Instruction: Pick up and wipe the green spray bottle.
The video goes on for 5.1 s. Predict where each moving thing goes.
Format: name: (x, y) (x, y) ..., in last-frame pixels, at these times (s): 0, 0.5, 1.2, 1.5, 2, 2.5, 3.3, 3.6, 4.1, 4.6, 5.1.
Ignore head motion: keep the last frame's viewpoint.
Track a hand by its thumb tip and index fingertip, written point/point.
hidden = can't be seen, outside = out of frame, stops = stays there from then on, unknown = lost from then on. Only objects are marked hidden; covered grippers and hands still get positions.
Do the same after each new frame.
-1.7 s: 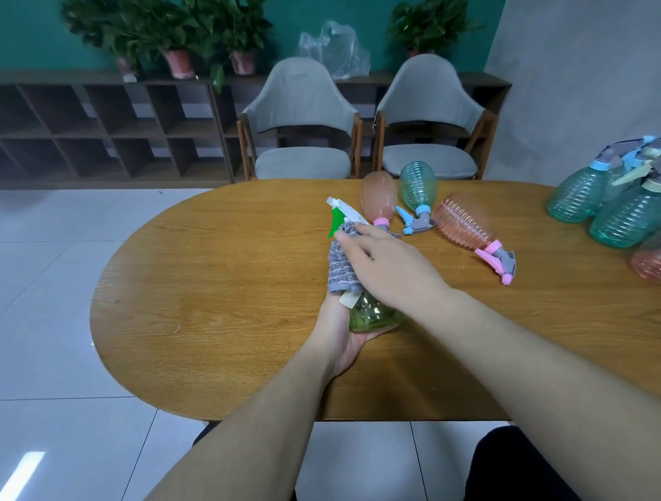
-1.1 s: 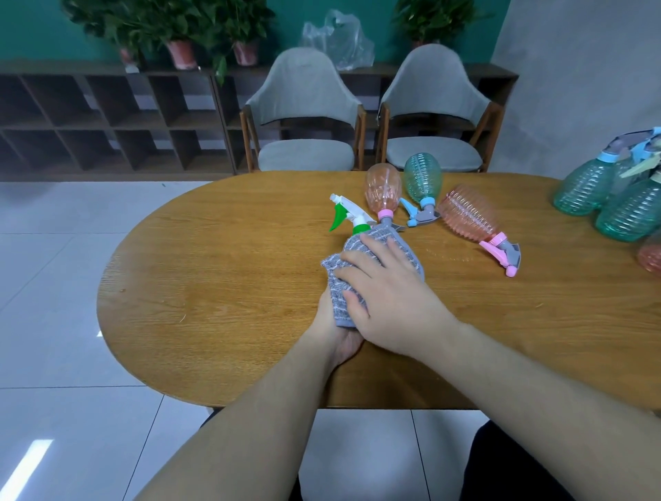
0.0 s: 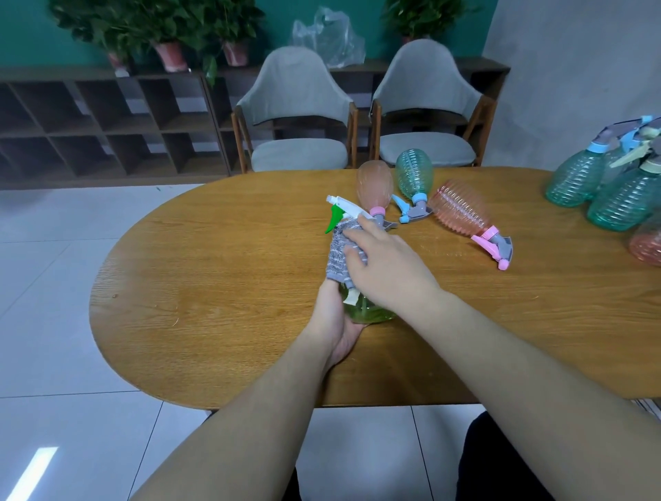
green spray bottle with white nozzle: (366, 284) (370, 272) (367, 275) (364, 284) (356, 278) (361, 274) (354, 281) (345, 268) (357, 272) (359, 282) (349, 270)
gray striped cloth: (347, 255) (356, 281) (360, 269) (355, 255) (348, 285) (358, 285) (343, 268) (342, 284) (351, 273) (349, 245) (346, 283)
left hand: (351, 267)/(376, 261) (346, 263)/(375, 263) (353, 261)/(377, 259) (353, 261)/(379, 259) (327, 259)/(365, 263) (347, 260)/(377, 260) (338, 263)/(366, 256) (320, 253)/(364, 257) (343, 258)/(372, 257) (346, 260)/(378, 260) (327, 258)/(364, 256)
right hand: (348, 246)/(342, 226) (356, 290)/(346, 260) (369, 260)/(355, 241) (355, 251)/(348, 227) (348, 296)/(330, 271) (362, 287)/(348, 263) (342, 267)/(331, 241) (345, 300)/(327, 277) (356, 266)/(341, 248) (351, 236)/(343, 218) (344, 297)/(326, 274)

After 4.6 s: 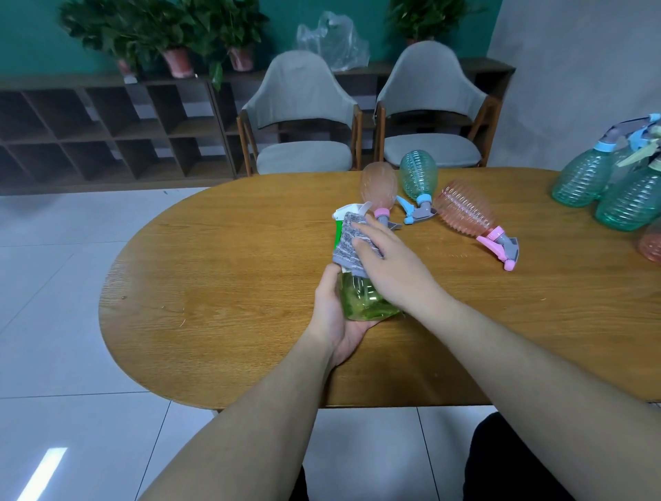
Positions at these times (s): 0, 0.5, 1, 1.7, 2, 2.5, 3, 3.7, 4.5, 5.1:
green spray bottle with white nozzle: (364, 283) (353, 271) (363, 267) (364, 283) (353, 271) (358, 264) (362, 279) (356, 272) (358, 271) (357, 283)
gray striped cloth: (353, 246) (351, 283) (360, 287) (352, 248) (346, 276) (361, 288) (357, 257) (343, 276) (352, 272) (345, 252)
left hand: (350, 261)/(382, 261) (332, 260)/(368, 257) (345, 252)/(382, 260) (344, 263)/(377, 258) (333, 263)/(367, 258) (335, 249)/(380, 259) (348, 261)/(378, 259) (335, 260)/(367, 255) (340, 259)/(375, 259) (335, 261)/(373, 257)
right hand: (355, 237)/(347, 219) (348, 298)/(330, 275) (361, 296)/(347, 275) (353, 238)/(344, 220) (344, 279)/(328, 256) (360, 300)/(343, 278) (363, 243)/(350, 227) (342, 283)/(324, 266) (357, 268)/(340, 249) (342, 247)/(332, 227)

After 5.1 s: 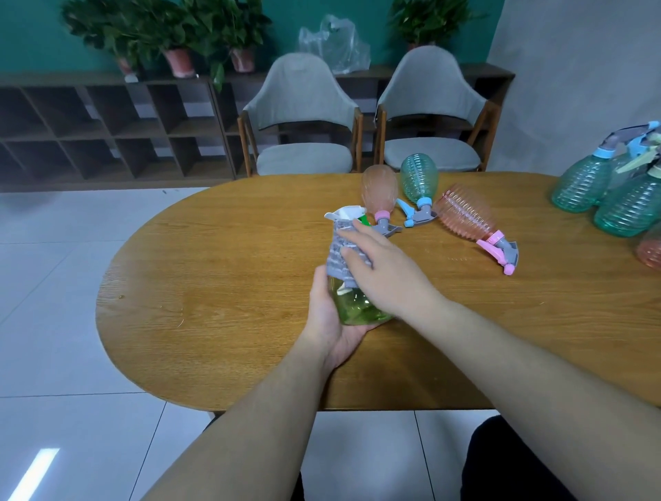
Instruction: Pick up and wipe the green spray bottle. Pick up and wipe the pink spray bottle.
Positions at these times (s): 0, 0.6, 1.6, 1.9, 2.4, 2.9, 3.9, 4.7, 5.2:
green spray bottle with white nozzle: (357, 285) (350, 267) (342, 270) (328, 268) (381, 249) (393, 238) (556, 231) outside outside
gray striped cloth: (346, 254) (357, 287) (349, 266) (349, 290) (431, 253) (433, 289) outside outside outside
left hand: (336, 262)/(374, 260) (333, 253)/(369, 255) (326, 258)/(365, 255) (300, 259)/(355, 256) (363, 235)/(423, 238) (411, 227)/(400, 231) (602, 251)/(541, 212) outside outside
right hand: (343, 249)/(333, 229) (363, 286)/(344, 260) (347, 267)/(343, 232) (345, 297)/(345, 256) (457, 230)/(429, 224) (482, 240)/(414, 230) outside outside outside

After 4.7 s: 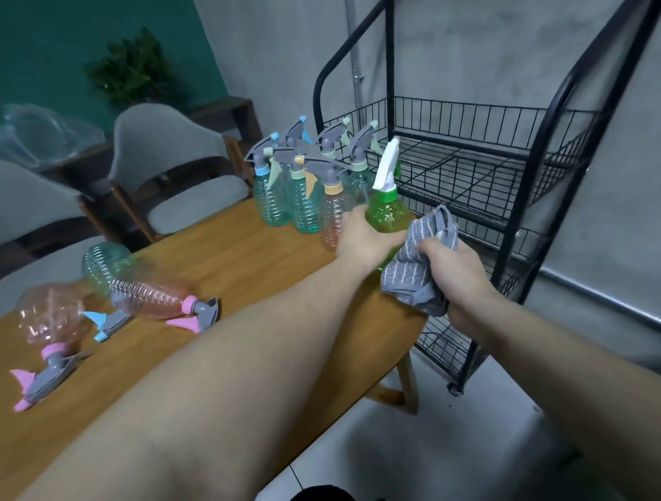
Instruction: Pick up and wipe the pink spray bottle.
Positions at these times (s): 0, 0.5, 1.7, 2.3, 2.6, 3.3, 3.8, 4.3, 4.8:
green spray bottle with white nozzle: (388, 213) (397, 204) (408, 217) stops
gray striped cloth: (416, 262) (415, 256) (236, 306) (240, 307) (186, 322) (103, 430) (103, 459) (132, 388) (134, 387)
ribbed pink spray bottle: (157, 300) (157, 300) (167, 303) (156, 325) (117, 371) (72, 442) (75, 439) (42, 497) (44, 493)
left hand: (423, 233)/(377, 216) (413, 224)/(385, 201) (156, 323)/(179, 275) (146, 355)/(148, 302) (109, 412)/(103, 346) (69, 499)/(57, 417) (80, 488)/(65, 416) (41, 494)/(66, 448) (20, 484)/(69, 468)
right hand: (418, 249)/(415, 241) (413, 242)/(409, 236) (236, 291)/(233, 291) (238, 296)/(228, 296) (185, 314)/(168, 319) (129, 441)/(84, 404) (135, 495)/(65, 456) (120, 378)/(117, 377) (134, 385)/(108, 381)

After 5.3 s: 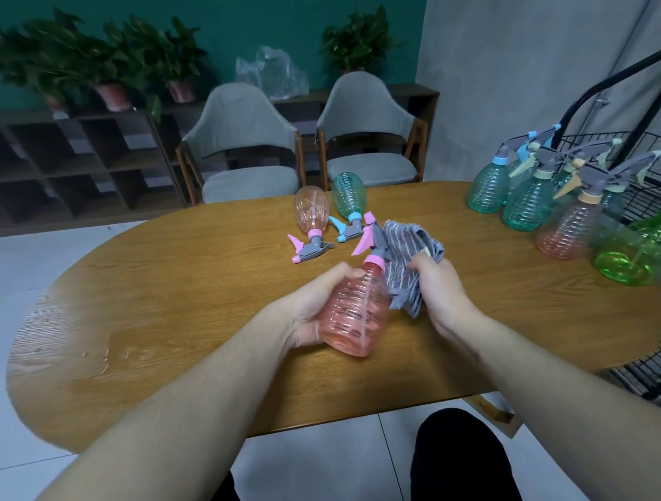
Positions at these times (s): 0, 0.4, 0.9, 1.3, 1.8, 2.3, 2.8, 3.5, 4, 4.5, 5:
gray striped cloth: (409, 262) (406, 254) (340, 234) (329, 254) (335, 256) (322, 263) (382, 231) (317, 281) (329, 301) (334, 259) (318, 285)
ribbed pink spray bottle: (357, 306) (353, 295) (344, 302) (338, 306) (344, 308) (345, 305) (339, 288) (333, 297) (330, 287) (337, 293) (329, 291)
left hand: (366, 280)/(373, 298) (349, 268)/(368, 285) (335, 268)/(364, 282) (332, 267)/(359, 277) (339, 278)/(359, 283) (318, 270)/(357, 280) (319, 277)/(350, 283) (330, 275)/(350, 270) (306, 269)/(347, 275) (321, 270)/(349, 270) (317, 280)/(343, 270)
right hand: (409, 262)/(397, 264) (407, 244)/(396, 250) (336, 252)/(340, 220) (334, 278)/(319, 236) (330, 279)/(309, 250) (314, 277)/(298, 268) (383, 218)/(370, 230) (312, 263)/(306, 266) (322, 313)/(307, 299) (347, 243)/(333, 232) (321, 277)/(309, 262)

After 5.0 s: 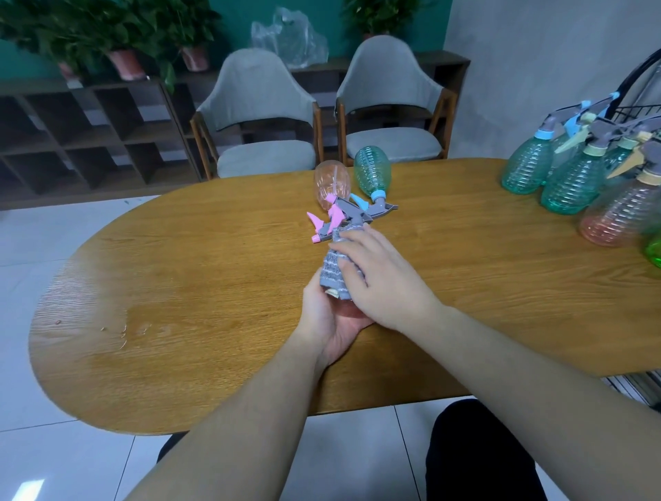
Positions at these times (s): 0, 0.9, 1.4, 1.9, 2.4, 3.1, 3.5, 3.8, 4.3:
gray striped cloth: (341, 268) (356, 246) (339, 268) (357, 289) (367, 247) (350, 285) (357, 291) (355, 265) (343, 255)
ribbed pink spray bottle: (352, 274) (359, 281) (349, 275) (350, 269) (358, 279) (345, 268) (344, 261) (351, 281) (352, 285)
left hand: (339, 262)/(367, 251) (347, 254)/(373, 255) (332, 259)/(364, 254) (334, 248)/(375, 256) (350, 255)/(372, 256) (325, 255)/(366, 254) (324, 249)/(368, 259) (339, 254)/(368, 256) (335, 262)/(363, 255)
right hand: (345, 259)/(331, 243) (363, 231)/(349, 217) (343, 268)/(327, 247) (355, 296)/(338, 271) (371, 219)/(360, 205) (345, 295)/(327, 269) (354, 301)/(339, 279) (358, 247)/(344, 226) (346, 247)/(336, 225)

